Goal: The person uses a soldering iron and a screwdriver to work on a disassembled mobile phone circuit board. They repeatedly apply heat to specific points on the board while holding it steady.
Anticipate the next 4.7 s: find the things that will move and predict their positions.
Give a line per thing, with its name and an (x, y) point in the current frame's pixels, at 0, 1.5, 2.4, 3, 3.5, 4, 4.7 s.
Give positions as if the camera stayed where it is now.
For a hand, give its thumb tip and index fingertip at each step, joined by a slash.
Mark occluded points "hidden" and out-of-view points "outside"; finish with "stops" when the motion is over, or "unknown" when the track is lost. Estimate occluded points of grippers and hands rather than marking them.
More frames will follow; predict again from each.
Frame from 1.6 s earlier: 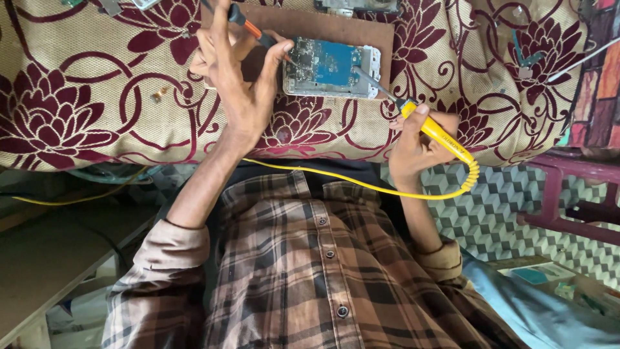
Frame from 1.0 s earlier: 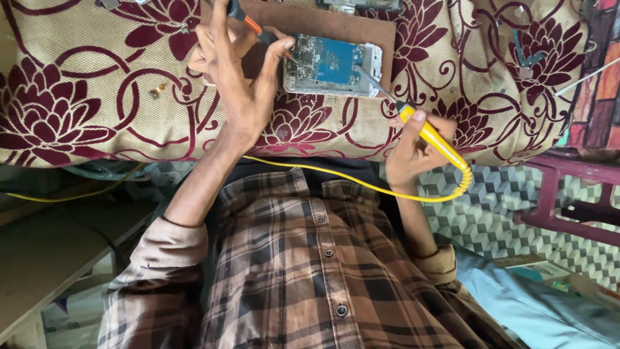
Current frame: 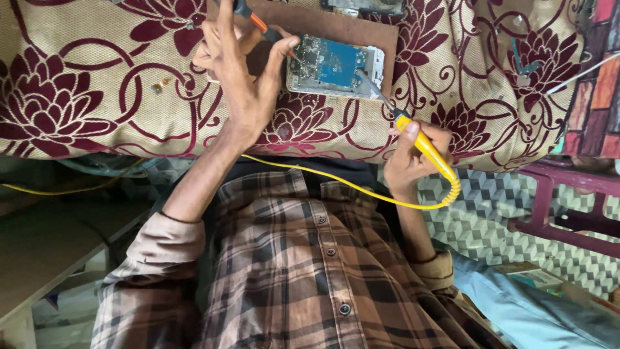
yellow soldering iron: (407, 126) (418, 140) (425, 103) (415, 127) (416, 123) (417, 125) (415, 131)
orange and black screwdriver: (262, 25) (260, 27) (257, 42) (248, 32) (247, 33) (251, 31) (257, 29)
left hand: (296, 44)/outside (295, 49)/(229, 3) (289, 49)/(230, 7) (285, 44)/(221, 1) (285, 49)/(217, 0) (290, 44)/outside (296, 42)/outside
right hand: (414, 124)/(416, 129) (433, 141)/(435, 136) (452, 107)/(426, 113) (440, 129)/(427, 122) (439, 127)/(424, 120) (440, 127)/(425, 122) (434, 130)/(426, 134)

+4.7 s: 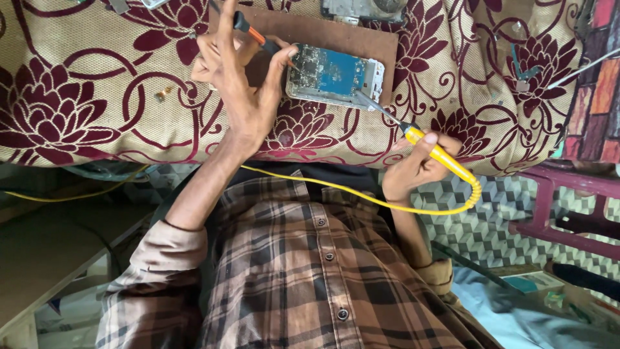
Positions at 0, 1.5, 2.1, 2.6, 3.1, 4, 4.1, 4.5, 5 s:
yellow soldering iron: (416, 136) (417, 128) (401, 129) (410, 121) (412, 123) (407, 145) stops
right hand: (434, 135)/(426, 138) (439, 125)/(425, 137) (409, 120)/(404, 139) (426, 109)/(419, 137) (427, 117)/(420, 132) (428, 150)/(416, 149) (429, 151)/(417, 151) (426, 148)/(415, 150) (419, 151)/(416, 157)

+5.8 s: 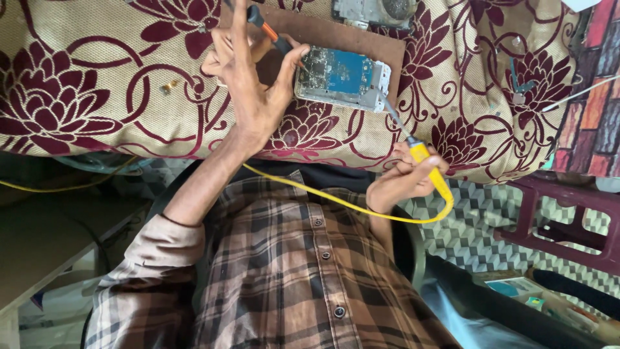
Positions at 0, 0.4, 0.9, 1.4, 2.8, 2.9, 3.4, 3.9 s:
yellow soldering iron: (418, 151) (429, 142) (475, 86) (435, 54) (425, 55) (416, 58) (403, 56) (415, 44)
orange and black screwdriver: (271, 33) (271, 38) (255, 40) (253, 36) (262, 33) (261, 34) (262, 33) (268, 33)
left hand: (309, 51)/(240, 4) (307, 57)/(240, 1) (287, 56)/(226, 2) (282, 50)/outside (293, 44)/outside (293, 45)/outside (294, 45)/outside (299, 45)/outside
right hand: (437, 162)/(426, 156) (449, 144)/(429, 149) (497, 92)/(488, 77) (432, 52)/(440, 39) (429, 31)/(431, 38) (418, 31)/(417, 44) (403, 28)/(401, 47) (414, 15)/(409, 36)

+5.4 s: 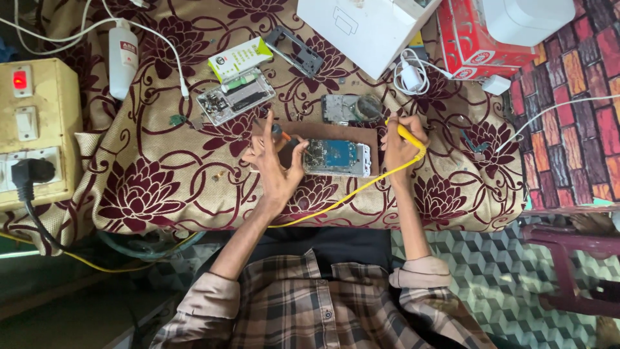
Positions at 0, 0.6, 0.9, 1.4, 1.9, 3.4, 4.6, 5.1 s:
yellow soldering iron: (401, 130) (403, 135) (400, 133) (409, 144) (412, 168) (406, 187) (406, 180) (408, 175)
orange and black screwdriver: (286, 137) (286, 135) (287, 136) (285, 137) (278, 143) stops
left hand: (310, 140)/(268, 107) (308, 139)/(269, 106) (309, 138)/(268, 104) (304, 145)/(267, 112) (298, 150)/(260, 120) stops
right hand: (392, 114)/(394, 126) (399, 118)/(398, 131) (393, 117)/(395, 131) (416, 146)/(410, 134) (430, 160)/(412, 162) (430, 182)/(416, 186) (429, 176)/(412, 174) (430, 175)/(410, 170)

